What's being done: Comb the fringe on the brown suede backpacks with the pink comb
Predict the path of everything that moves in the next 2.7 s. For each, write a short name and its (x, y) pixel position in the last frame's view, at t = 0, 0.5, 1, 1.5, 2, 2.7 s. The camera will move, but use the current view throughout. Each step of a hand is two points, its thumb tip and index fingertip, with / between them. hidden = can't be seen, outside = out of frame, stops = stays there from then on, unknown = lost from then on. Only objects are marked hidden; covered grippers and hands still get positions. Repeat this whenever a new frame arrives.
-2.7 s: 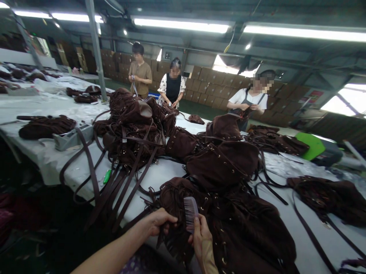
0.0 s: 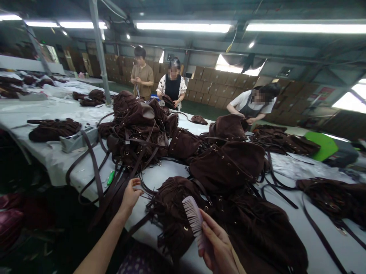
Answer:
pink comb: (194, 221) (193, 219) (197, 218) (201, 217) (190, 215) (189, 220)
brown suede fringed backpack: (177, 215) (177, 215) (179, 210) (179, 203) stops
left hand: (146, 189)/(143, 181) (162, 210)/(161, 212) (176, 214)/(177, 231) (177, 199)/(173, 207) (174, 238)/(166, 212) (172, 238)/(174, 237)

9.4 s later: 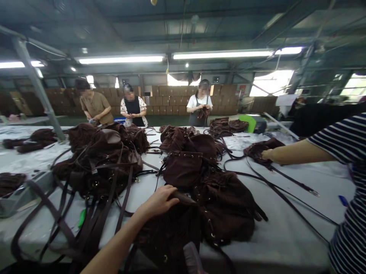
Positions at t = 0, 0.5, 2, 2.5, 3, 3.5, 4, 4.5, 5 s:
pink comb: hidden (223, 233) (190, 214) (185, 223) (179, 231) (174, 220) (158, 208) (149, 224) (158, 220)
brown suede fringed backpack: (170, 232) (181, 227) (174, 235) (172, 235) (170, 235) (167, 236) (164, 230) (166, 222) (164, 231)
left hand: (177, 200)/(179, 192) (167, 192)/(166, 195) (152, 207)/(149, 206) unknown

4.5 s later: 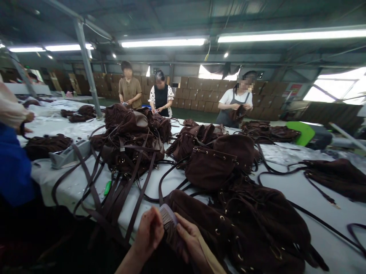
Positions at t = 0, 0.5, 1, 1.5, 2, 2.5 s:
pink comb: (169, 221) (182, 222) (182, 234) (219, 231) (207, 231) (208, 236)
brown suede fringed backpack: (192, 228) (187, 237) (186, 237) (186, 238) (185, 229) (183, 226)
left hand: (157, 207)/(160, 223) (188, 226)/(189, 216) unknown
right hand: (174, 222)/(170, 213) (187, 219)/(179, 207) (190, 234)/(184, 222) (226, 237)/(220, 227) (211, 235)/(206, 236) (211, 240)/(206, 238)

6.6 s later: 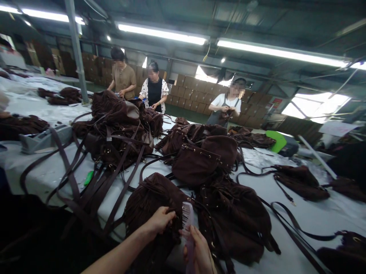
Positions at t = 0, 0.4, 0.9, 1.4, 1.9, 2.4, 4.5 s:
pink comb: (188, 227) (192, 226) (189, 213) (194, 195) (174, 201) (187, 195) (187, 194)
brown suede fringed backpack: (156, 218) (155, 218) (154, 219) (158, 212) (149, 211) (154, 207) (162, 201)
left hand: (179, 210)/(175, 216) (175, 235)/(173, 232) (167, 215)/(167, 221) (177, 191)/(172, 197) (186, 182)/(183, 181) (180, 215)/(185, 204) (185, 214)/(194, 199)
right hand: (190, 223)/(187, 228) (196, 223)/(190, 228) (192, 213)/(192, 207) (192, 200)/(199, 189) (172, 190)/(170, 200) (190, 186)/(180, 183) (194, 192)/(188, 202)

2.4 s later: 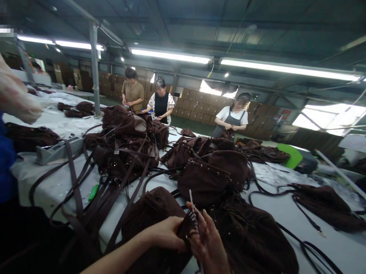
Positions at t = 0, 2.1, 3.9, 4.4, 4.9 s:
pink comb: (194, 221) (194, 220) (177, 256) (169, 229) (139, 225)
brown suede fringed backpack: (157, 232) (166, 226) (175, 244) (172, 245) (171, 242)
left hand: (187, 245)/(192, 231) (192, 245)/(202, 226) (153, 244)/(141, 254) (148, 232)/(141, 245) (168, 237)/(152, 244)
right hand: (198, 210)/(186, 205) (202, 218)/(195, 229) (180, 261)/(176, 263) (171, 247)/(177, 217) (140, 241)/(143, 230)

